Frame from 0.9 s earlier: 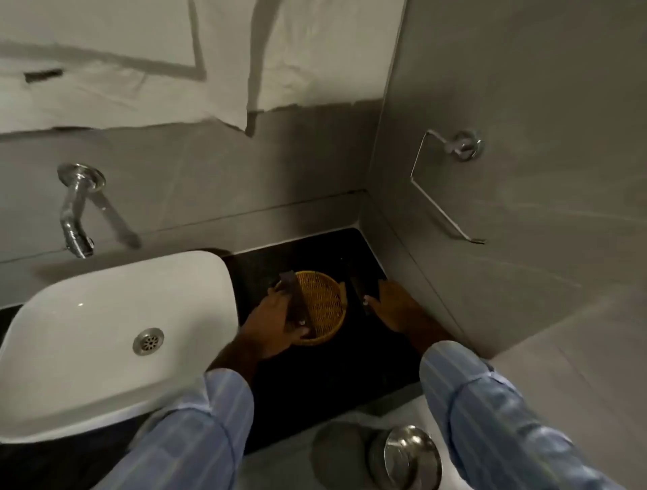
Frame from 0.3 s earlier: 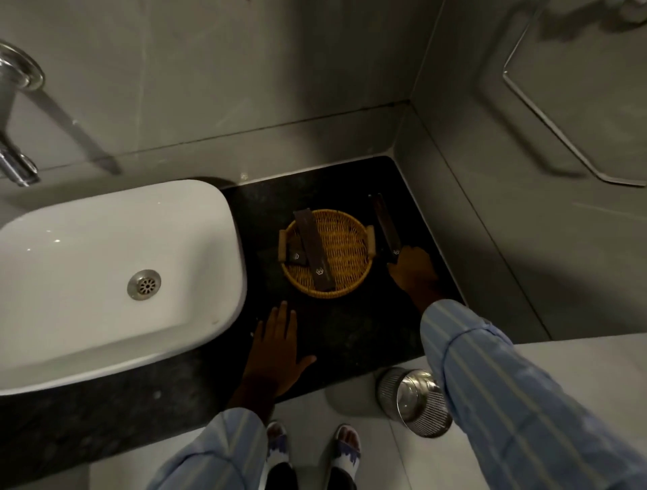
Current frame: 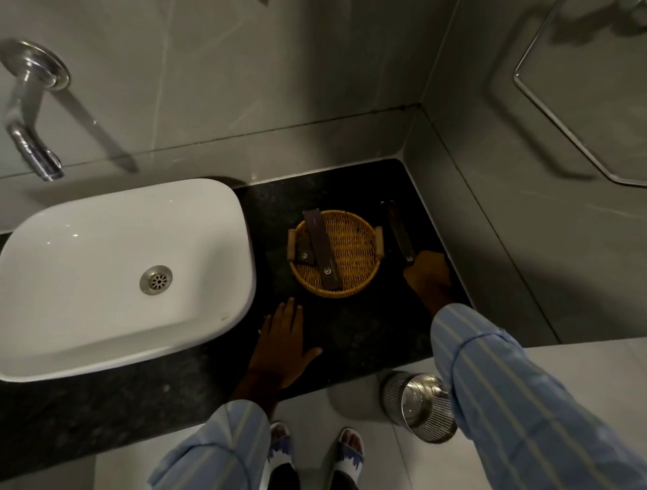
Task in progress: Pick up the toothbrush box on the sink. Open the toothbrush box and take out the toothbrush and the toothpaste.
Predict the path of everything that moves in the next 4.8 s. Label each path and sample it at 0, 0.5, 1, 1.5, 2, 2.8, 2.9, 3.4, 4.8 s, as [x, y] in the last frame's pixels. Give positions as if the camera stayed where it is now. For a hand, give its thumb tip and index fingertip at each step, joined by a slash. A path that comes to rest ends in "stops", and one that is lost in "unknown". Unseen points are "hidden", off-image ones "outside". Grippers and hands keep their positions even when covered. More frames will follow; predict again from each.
long dark brown toothbrush box: [400, 232] [410, 195] [430, 110] outside outside outside outside outside hidden
left hand: [322, 344]/[298, 302] [337, 264]/[314, 214] [372, 2]/outside outside outside outside outside outside outside
right hand: [412, 272]/[418, 271] [428, 247]/[438, 246] [481, 184]/[496, 164] [578, 109]/[581, 73] [582, 14]/outside outside outside outside unknown

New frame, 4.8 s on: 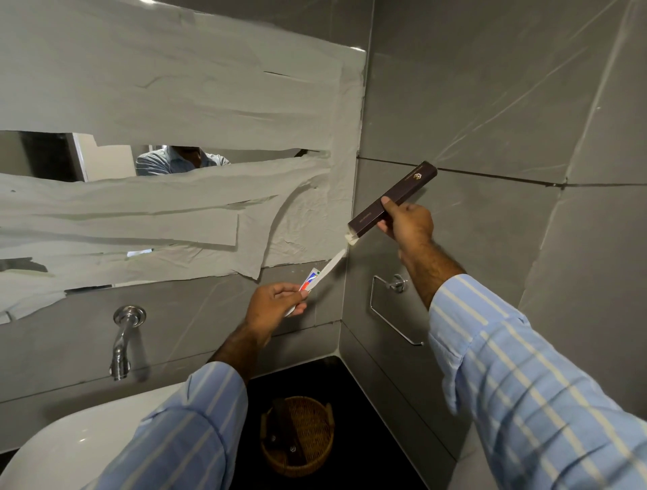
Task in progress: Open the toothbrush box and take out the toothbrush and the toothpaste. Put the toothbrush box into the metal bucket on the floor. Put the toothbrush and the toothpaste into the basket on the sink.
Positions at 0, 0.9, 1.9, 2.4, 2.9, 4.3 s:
long dark brown toothbrush box: [392, 199] [371, 424] outside outside outside hidden
white toothbrush: [318, 279] [340, 412] outside outside outside [303, 395]
small red, blue and white toothpaste tube: [307, 283] [335, 416] outside outside outside [323, 399]
left hand: [304, 296]/[301, 291] [339, 421]/[340, 424] outside outside [387, 489]/[385, 480] [298, 378]/[300, 371]
right hand: [386, 202]/[387, 210] [374, 410]/[377, 415] outside outside [393, 486]/[391, 479] [324, 393]/[324, 384]

